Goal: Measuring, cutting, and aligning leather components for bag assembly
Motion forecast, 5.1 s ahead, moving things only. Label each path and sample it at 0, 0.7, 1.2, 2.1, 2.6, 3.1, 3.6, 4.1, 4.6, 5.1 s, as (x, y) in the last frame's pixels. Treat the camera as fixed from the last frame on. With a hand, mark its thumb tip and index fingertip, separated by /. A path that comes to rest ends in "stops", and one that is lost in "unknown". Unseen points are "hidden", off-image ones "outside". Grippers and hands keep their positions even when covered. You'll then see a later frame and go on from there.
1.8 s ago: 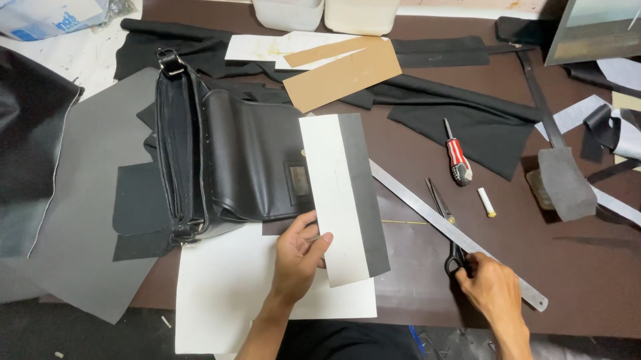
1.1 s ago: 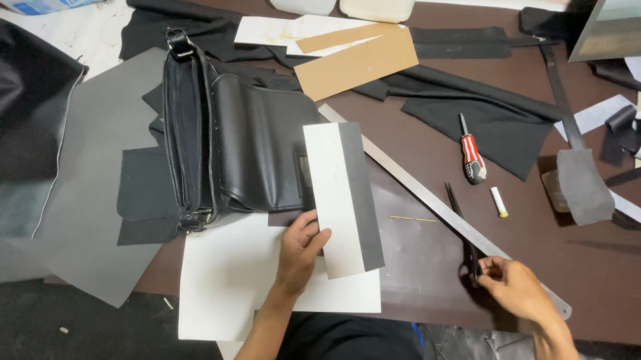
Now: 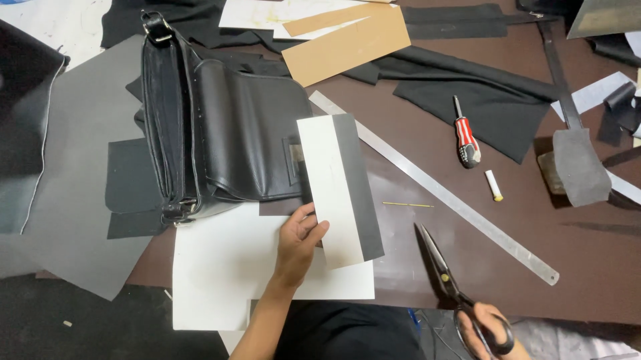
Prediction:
black-handled scissors: (456, 292) (441, 243) (421, 227) (426, 232) stops
white card pattern strip: (330, 191) (343, 218) (329, 229) (342, 239) (381, 243) (372, 246) (380, 253) (372, 265) (346, 273) (351, 289)
dark gray leather rectangle: (358, 188) (366, 200) (351, 216) (365, 209) (394, 215) (392, 218) (398, 228) (400, 248) (364, 241) (372, 277)
left hand: (327, 223)/(327, 205) (335, 227)/(331, 210) (325, 239)/(321, 210) (321, 240)/(345, 222) (327, 216)/(304, 244) (332, 216)/(305, 237) (335, 219)/(328, 243) (334, 222)/(339, 186) (340, 235)/(354, 214) (345, 240)/(354, 238)
right hand: (477, 302)/(459, 331) (399, 273)/(416, 280) (418, 259)/(431, 245) (336, 249)/(357, 223) (323, 245)/(342, 228) (324, 245)/(346, 227) (327, 253)/(345, 232) (335, 256)/(343, 246) (348, 251)/(357, 258) (357, 248)/(364, 240)

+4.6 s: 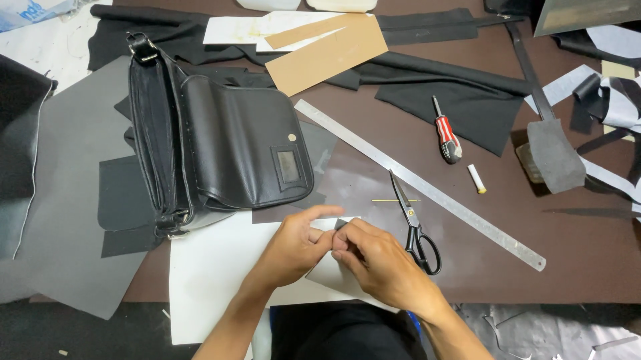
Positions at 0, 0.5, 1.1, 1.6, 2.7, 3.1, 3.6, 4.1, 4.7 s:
white card pattern strip: (340, 272) (345, 286) (346, 291) (347, 310) (341, 302) (338, 305) (322, 301) (337, 294) (326, 277)
dark gray leather rectangle: (356, 240) (364, 273) (363, 281) (362, 290) (352, 254) (355, 260) (350, 257) (352, 256) (351, 279)
left hand: (332, 236)/(344, 215) (336, 239)/(345, 238) (333, 240)/(343, 239) (335, 266)/(334, 263) (334, 255)/(339, 250) (326, 263)/(320, 276) (323, 256)/(316, 271) (329, 265)/(313, 275) (337, 234)/(308, 240)
right hand: (341, 251)/(350, 257) (348, 246)/(354, 238) (355, 250)/(356, 239) (349, 271)/(346, 271) (354, 279)/(354, 282) (342, 281)/(350, 266) (337, 274)/(334, 268) (342, 279)/(335, 279) (331, 244)/(334, 239)

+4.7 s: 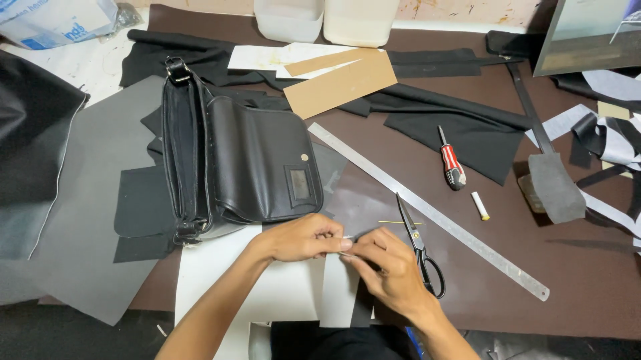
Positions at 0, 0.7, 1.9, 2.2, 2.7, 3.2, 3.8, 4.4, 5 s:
white card pattern strip: (339, 287) (375, 212) (358, 193) (359, 196) (354, 191) (358, 181) (360, 195) (376, 225) (399, 244)
dark gray leather rectangle: (363, 290) (386, 172) (382, 162) (385, 164) (380, 154) (366, 144) (346, 131) (345, 133) (355, 136)
left hand: (351, 246)/(322, 251) (359, 161)/(350, 168) (361, 139)/(365, 148) (354, 136)/(358, 147) (355, 140)/(350, 149) (345, 133)/(345, 141) (335, 117)/(335, 124) (332, 106)/(328, 106) (342, 103)/(338, 106)
right hand: (345, 255)/(348, 250) (366, 173)/(365, 175) (370, 171)/(360, 173) (374, 181)/(363, 183) (365, 168)/(359, 168) (367, 189)/(359, 188) (371, 229)/(364, 229) (404, 283)/(389, 277) (434, 310)/(417, 303)

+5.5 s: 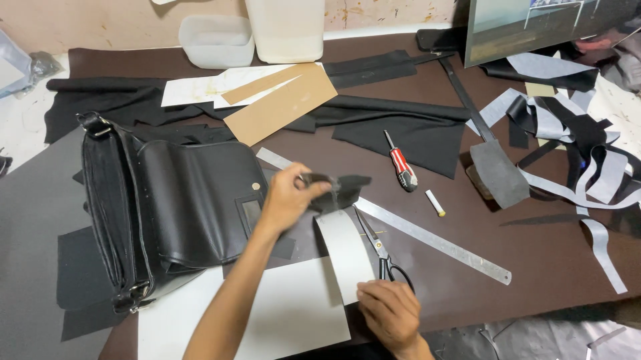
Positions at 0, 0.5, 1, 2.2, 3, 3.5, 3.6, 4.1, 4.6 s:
white card pattern strip: (347, 254) (355, 310) hidden (312, 269) (316, 311) (286, 329) (279, 329) (322, 318) (309, 314)
dark gray leather rectangle: (337, 192) (363, 253) (332, 260) (325, 281) (363, 319) (313, 315) (311, 315) (360, 325) (337, 320)
left hand: (329, 185)/(311, 187) (319, 235)/(325, 242) (316, 235)/(311, 210) (329, 256)/(323, 233) (318, 264)/(311, 260) (308, 254)/(306, 251) (309, 257)/(307, 246) (316, 274)/(318, 262) (309, 262)/(310, 255)
right hand: (357, 296)/(358, 295) (366, 307)/(365, 313) (385, 251)/(392, 235) (329, 236)/(327, 231) (324, 254)/(321, 257) (317, 261)/(320, 248) (317, 258)/(320, 248) (323, 269)/(323, 265) (327, 258)/(327, 258)

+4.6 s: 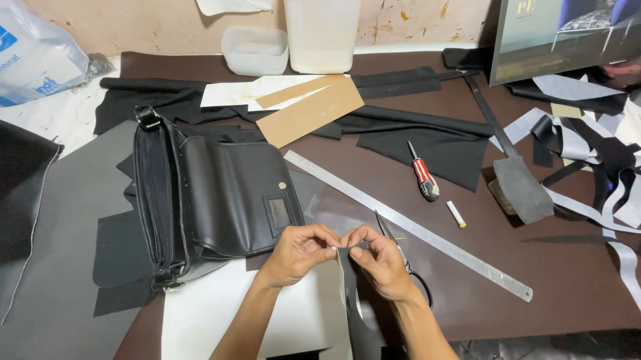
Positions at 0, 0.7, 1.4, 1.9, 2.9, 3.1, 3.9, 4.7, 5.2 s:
white card pattern strip: (334, 302) (323, 294) (321, 296) (323, 297) (315, 268) (316, 262) (348, 247) (269, 207) (316, 221)
dark gray leather rectangle: (361, 310) (345, 304) (355, 307) (350, 308) (328, 285) (326, 287) (373, 266) (558, 278) (545, 235)
left hand: (336, 253)/(337, 248) (325, 247)/(322, 248) (323, 264)/(325, 254) (323, 258)/(327, 259) (324, 252)/(303, 270) (318, 246)/(293, 261) (323, 230)/(304, 250) (230, 201)/(241, 209) (269, 231)/(273, 224)
right hand: (353, 250)/(353, 251) (343, 249)/(349, 247) (335, 264)/(348, 258) (343, 269)/(361, 266) (332, 263)/(331, 257) (322, 275)/(332, 273) (349, 283)/(345, 287) (595, 293)/(616, 303) (527, 290)/(524, 284)

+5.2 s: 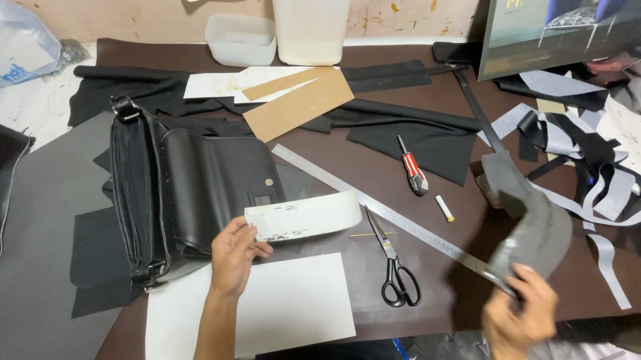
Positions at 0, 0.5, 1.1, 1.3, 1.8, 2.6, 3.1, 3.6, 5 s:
white card pattern strip: (303, 217) (337, 257) (325, 262) (317, 259) (312, 290) (294, 280) (303, 280) (307, 296) (310, 270)
dark gray leather rectangle: (531, 230) (469, 249) stops
left hand: (255, 227)/(259, 220) (299, 253)/(301, 250) (296, 253)/(285, 227) (296, 250)/(288, 241) (312, 266)/(316, 252) (282, 261)/(279, 243) (302, 266)/(298, 247) (310, 266)/(303, 244) (309, 266)/(302, 237)
right hand: (512, 283)/(509, 278) (365, 276)/(372, 234) (335, 267)/(343, 280) (334, 261)/(343, 245) (317, 254)/(320, 253) (388, 234)/(391, 241) (315, 257)/(315, 254) (321, 251)/(326, 255) (319, 248)/(325, 233)

